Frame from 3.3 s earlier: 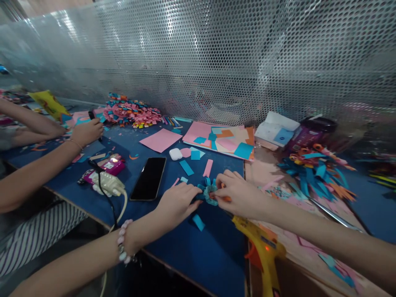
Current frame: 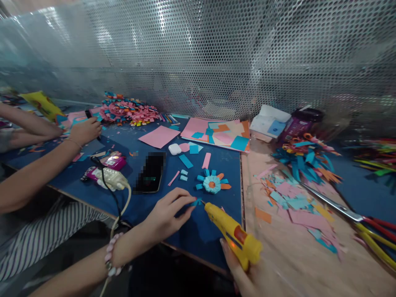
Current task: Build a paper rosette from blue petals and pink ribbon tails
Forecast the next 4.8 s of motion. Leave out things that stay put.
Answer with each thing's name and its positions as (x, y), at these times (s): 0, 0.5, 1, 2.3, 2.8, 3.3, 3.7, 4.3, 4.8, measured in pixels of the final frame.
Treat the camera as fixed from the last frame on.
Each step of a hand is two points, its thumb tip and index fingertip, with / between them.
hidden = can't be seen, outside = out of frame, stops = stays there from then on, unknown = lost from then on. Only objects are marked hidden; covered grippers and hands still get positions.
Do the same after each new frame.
blue and orange paper rosette: (212, 183) (212, 183) (212, 183) (212, 183) (212, 183) (212, 183) (212, 184) (202, 181) (200, 184)
yellow hot glue gun: (234, 233) (235, 233) hidden (233, 232) (258, 228) (255, 228) stops
blue paper strip petal: (197, 202) (197, 203) (196, 203) (195, 199) (191, 195) (192, 196) (190, 200) (185, 197) (190, 195)
left hand: (191, 206)/(197, 200) (191, 208)/(197, 201) (190, 207)/(196, 202) (187, 204)/(192, 200) (185, 202)/(189, 197) (188, 202)/(192, 196) (188, 203)/(190, 200) (184, 200)/(186, 193) (189, 198)/(192, 190)

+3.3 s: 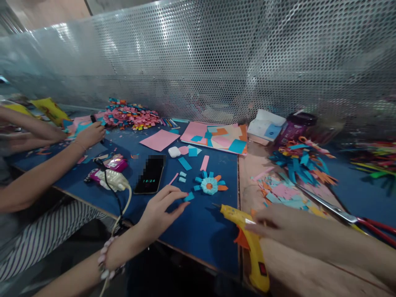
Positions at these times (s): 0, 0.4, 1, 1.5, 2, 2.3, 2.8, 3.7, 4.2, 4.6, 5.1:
blue and orange paper rosette: (209, 186) (209, 185) (200, 182) (198, 185) (194, 186) (193, 187) (193, 188) (191, 189) (192, 188) (191, 183) (214, 178)
left hand: (185, 201)/(189, 196) (185, 203)/(188, 200) (182, 200)/(184, 194) (187, 199)/(189, 191) (186, 200)/(188, 192) (185, 201)/(185, 189) (186, 201)/(186, 190) (184, 201)/(185, 191) (182, 202)/(185, 189) (173, 202)/(176, 188) (177, 199)/(181, 188)

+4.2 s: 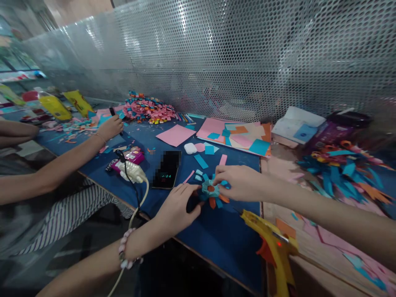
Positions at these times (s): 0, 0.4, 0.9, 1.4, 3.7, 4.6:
blue and orange paper rosette: (211, 189) (210, 183) (234, 180) (231, 178) (232, 183) (226, 160)
left hand: (199, 202)/(203, 189) (190, 202)/(194, 187) (194, 198)/(199, 188) (216, 184)/(216, 179) (227, 182)/(219, 173) (223, 159)/(219, 159)
right hand: (218, 187)/(215, 189) (216, 186)/(217, 189) (248, 177)/(242, 183) (231, 177)/(240, 175) (232, 176)/(240, 181) (245, 163)/(244, 156)

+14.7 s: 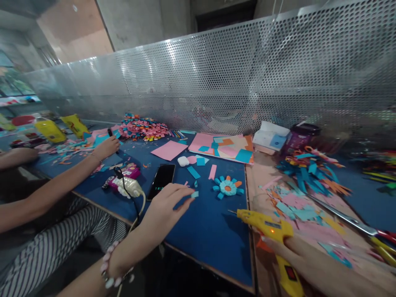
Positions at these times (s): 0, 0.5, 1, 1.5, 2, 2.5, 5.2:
blue and orange paper rosette: (228, 187) (228, 187) (221, 187) (210, 195) (202, 194) (196, 195) (203, 198)
small light blue paper petal: (195, 195) (197, 200) (192, 199) (190, 202) (195, 204) (193, 202) hidden
left hand: (191, 198)/(195, 193) (194, 202)/(197, 197) (189, 201)/(191, 197) (188, 204)/(190, 199) (192, 208)/(193, 205) (192, 207)/(192, 205) (195, 184)/(197, 183)

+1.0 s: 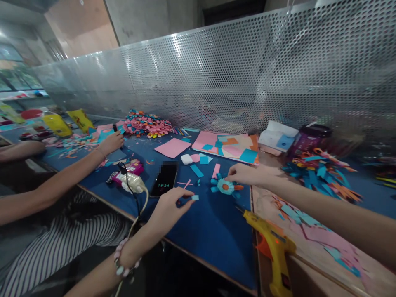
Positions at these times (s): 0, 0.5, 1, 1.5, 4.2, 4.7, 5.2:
blue and orange paper rosette: (225, 186) (213, 194) (206, 193) (199, 194) (206, 197) stops
small light blue paper petal: (199, 182) (199, 182) (199, 182) hidden hidden (190, 175) (200, 200)
left hand: (192, 200)/(194, 195) (191, 203)/(193, 198) (195, 207)/(196, 204) (195, 205)/(195, 203) (199, 182)/(200, 182) (198, 177)/(200, 178) (200, 197)/(203, 197)
right hand: (224, 181)/(230, 182) (213, 199)/(215, 196) (209, 198)/(211, 200) (203, 201)/(205, 203) unknown

